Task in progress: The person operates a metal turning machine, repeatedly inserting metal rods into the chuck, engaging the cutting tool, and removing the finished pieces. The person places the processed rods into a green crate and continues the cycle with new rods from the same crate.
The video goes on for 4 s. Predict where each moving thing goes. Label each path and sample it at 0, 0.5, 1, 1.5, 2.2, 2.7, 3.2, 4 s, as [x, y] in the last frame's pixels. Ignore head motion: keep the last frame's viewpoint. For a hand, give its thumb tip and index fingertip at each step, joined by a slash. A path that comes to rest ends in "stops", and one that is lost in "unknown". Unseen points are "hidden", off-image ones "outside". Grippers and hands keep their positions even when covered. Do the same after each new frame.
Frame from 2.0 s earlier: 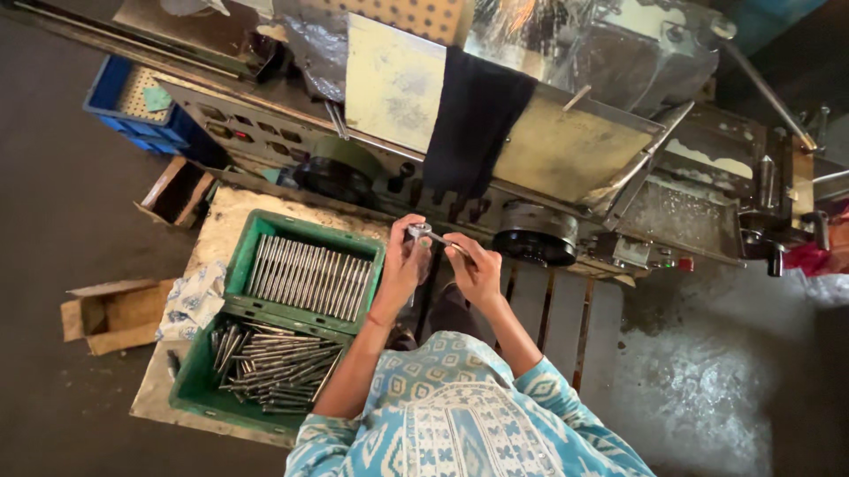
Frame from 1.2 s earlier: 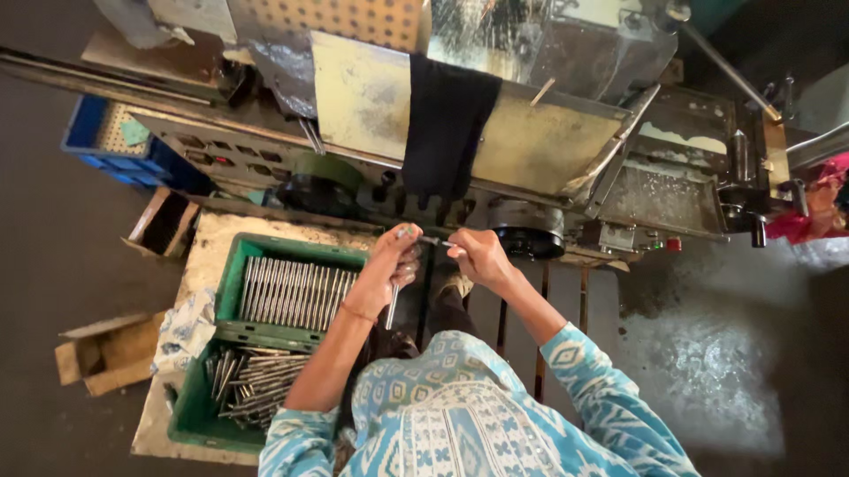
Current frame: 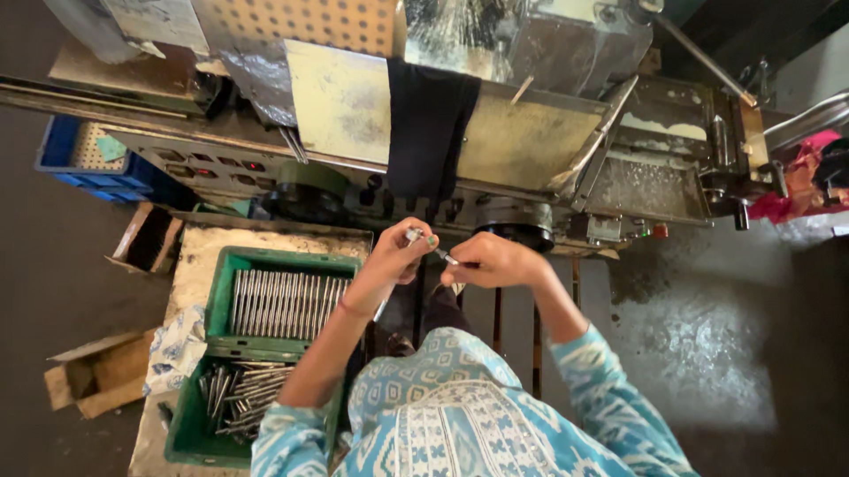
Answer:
steel lathe dog (ring clamp with screw): [427, 244] [430, 240] [429, 219] [430, 117] [442, 8] [440, 6] outside outside
steel rod: [387, 294] [404, 289] [403, 274] [445, 134] [458, 39] [457, 38] [459, 34] [461, 6]
steel rod: hidden hidden hidden hidden outside outside [454, 7] [450, 5]
left hand: [438, 241]/[431, 244] [440, 233]/[429, 239] [422, 210]/[424, 219] [443, 123]/[435, 126] outside outside outside outside
right hand: [446, 280]/[453, 274] [455, 271]/[477, 272] [441, 237]/[466, 244] [651, 105]/[651, 107] [764, 61]/[758, 100] [764, 73]/[754, 112] [770, 69]/[759, 103] [775, 71]/[765, 101]

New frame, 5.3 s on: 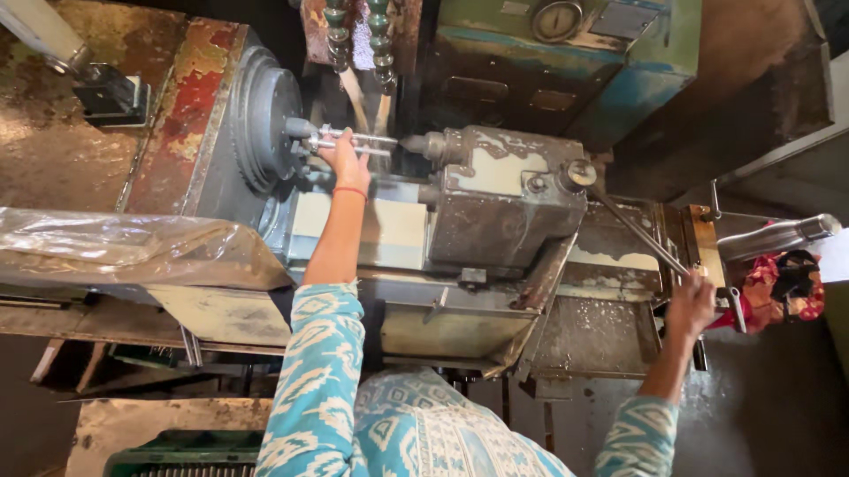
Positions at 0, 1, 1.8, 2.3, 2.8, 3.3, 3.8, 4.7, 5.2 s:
steel lathe dog (ring clamp with screw): [313, 143] [203, 458] outside outside outside outside outside outside outside
steel rod: [354, 148] [210, 451] outside outside outside outside [291, 451] hidden hidden
left hand: [351, 132]/[334, 131] [231, 431]/[213, 441] outside outside outside [233, 475]/[234, 465] [291, 473]/[294, 471] outside outside/[274, 464]
right hand: [699, 270]/[693, 280] [430, 376]/[422, 369] [226, 468]/outside outside outside outside/[207, 465] [361, 448]/[364, 433] [364, 458]/[366, 443] [325, 474]/[320, 462]

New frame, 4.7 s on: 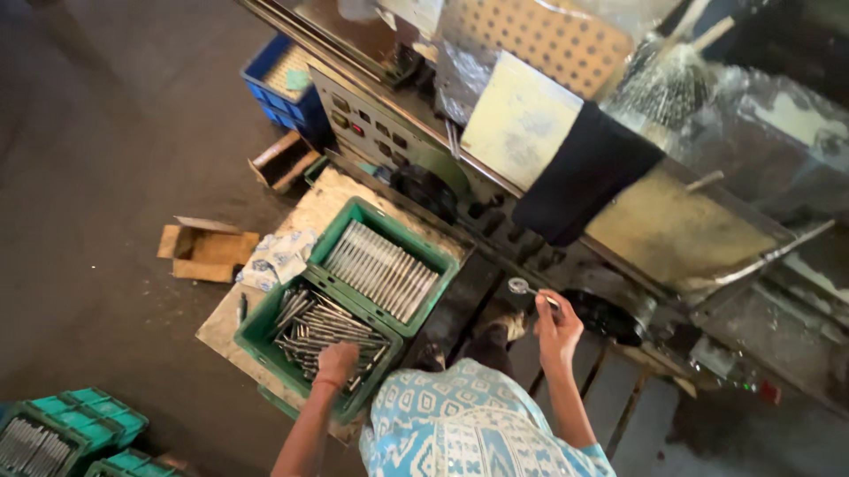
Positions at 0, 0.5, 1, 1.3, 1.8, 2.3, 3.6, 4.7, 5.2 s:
steel lathe dog (ring clamp with screw): [525, 288] [499, 269] [502, 322] [502, 279] [527, 294] [541, 291] [559, 291] [603, 284] [689, 244]
steel rod: [348, 364] [473, 286] [488, 323] [492, 277] [480, 329] [530, 294] [544, 288] [561, 312] [654, 254]
left hand: [355, 352]/[354, 354] [487, 285]/[484, 256] [501, 334]/[510, 310] [516, 282]/[509, 281] [539, 292]/[530, 294] [547, 287]/[533, 281] [581, 298]/[567, 290] [622, 286]/[606, 287] [713, 244]/[698, 242]
right hand: [540, 302]/[541, 296] [526, 280]/[521, 274] [517, 301]/[523, 323] [533, 299]/[528, 311] [532, 312]/[551, 305] [610, 315]/[610, 302] [576, 319]/[599, 309] [616, 330]/[643, 344] [699, 291]/[717, 308]

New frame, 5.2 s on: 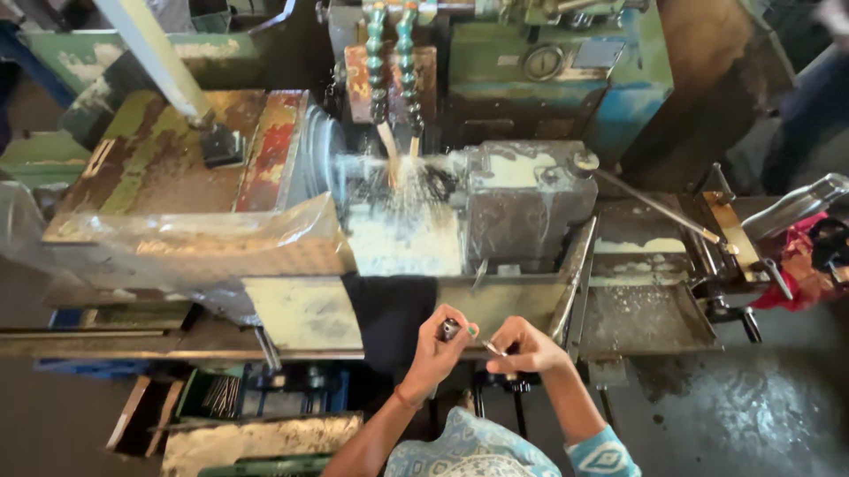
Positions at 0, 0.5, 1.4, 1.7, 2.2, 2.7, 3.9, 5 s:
steel lathe dog (ring clamp with screw): [358, 163] [358, 163] [358, 163] [358, 163] [379, 158] [366, 175] [356, 177] [290, 448]
steel lathe dog (ring clamp with screw): [462, 333] [434, 192] [394, 188] [394, 182] [395, 163] [377, 175] [367, 168] [363, 170]
steel rod: [405, 162] [405, 162] [396, 168] [398, 166] [406, 171] [396, 180] [389, 180] [304, 453]
steel rod: [439, 364] [443, 227] [415, 211] [412, 200] [420, 177] [407, 182] [399, 169] [393, 170]
small metal gauge: [480, 274] [480, 274] [480, 274] [480, 274] [480, 274] [480, 274] [480, 274] [468, 259]
long steel tailstock lever: [657, 205] [657, 205] [642, 205] stops
left hand: [474, 325]/[465, 327] [452, 174]/[446, 181] [397, 171]/[390, 173] [398, 170]/[390, 168] [412, 165]/[396, 160] [396, 170]/[380, 170] [377, 160]/[371, 166] [305, 439]/[302, 441]
right hand: [493, 367]/[516, 368] [646, 202]/[644, 207] [693, 205]/[699, 230] [689, 215]/[694, 238] [696, 205]/[696, 228] [694, 203]/[696, 227] [729, 249]/[712, 267] [456, 253]/[480, 252]

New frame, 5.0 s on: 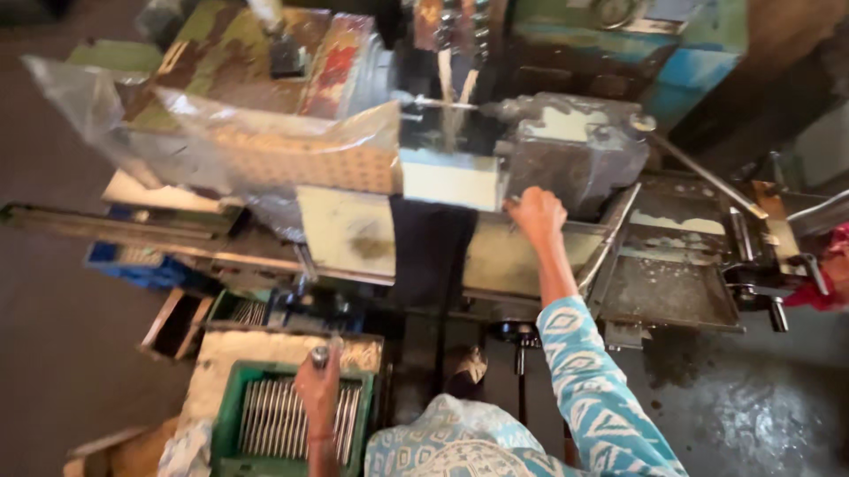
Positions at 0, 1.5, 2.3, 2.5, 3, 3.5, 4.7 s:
steel lathe dog (ring clamp with screw): [321, 355] [295, 394] [321, 380] [313, 369] [275, 372] [331, 379] [316, 343]
steel rod: [333, 360] [332, 379] [350, 384] [349, 368] [311, 397] [326, 380] [332, 405]
small metal gauge: [512, 203] [372, 358] [373, 370] [377, 362] [531, 193] [524, 214] [524, 214]
left hand: [334, 350]/[331, 353] [268, 372]/[282, 355] [301, 371]/[321, 356] [292, 348]/[305, 345] [286, 359]/[278, 350] [344, 358]/[341, 377] [346, 391]/[339, 387]
right hand: [499, 197]/[523, 199] [366, 362]/[377, 360] [371, 358]/[381, 372] [380, 360]/[380, 362] [527, 189]/[537, 191] [371, 357]/[369, 375] [342, 347]/[342, 335]

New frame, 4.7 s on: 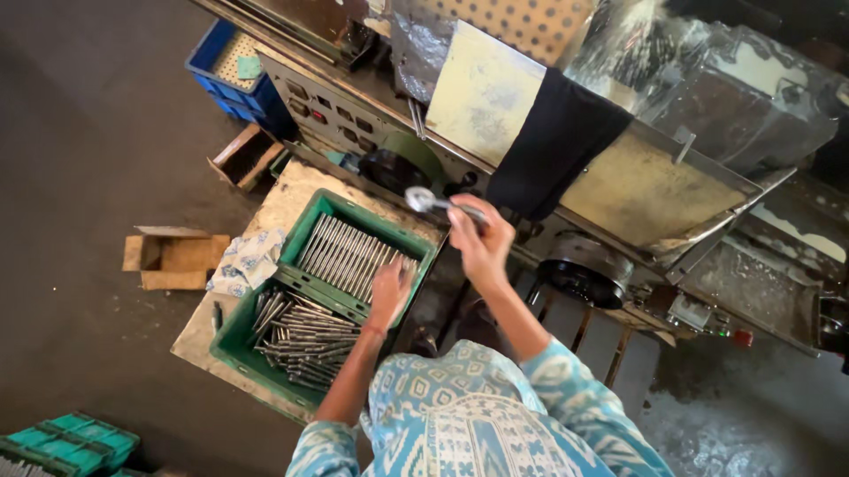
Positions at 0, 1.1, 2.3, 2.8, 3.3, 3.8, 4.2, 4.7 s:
steel lathe dog (ring clamp with screw): [430, 201] [516, 284] [507, 253] [500, 274] [506, 286] [518, 289] [541, 270] [595, 225]
steel rod: hidden hidden [485, 295] [486, 278] [445, 317] [499, 289] [499, 306] [544, 261]
left hand: [412, 268]/[406, 263] [343, 342]/[339, 348] [509, 263]/[506, 243] [513, 283]/[505, 263] [512, 278]/[500, 283] [536, 290]/[524, 287] [559, 274]/[546, 276] [600, 224]/[592, 226]
right hand: [454, 215]/[455, 204] [533, 298]/[529, 291] [530, 272]/[533, 262] [537, 272]/[527, 289] [512, 309]/[537, 299] [538, 318]/[559, 300] [552, 299]/[573, 294] [613, 274]/[638, 271]

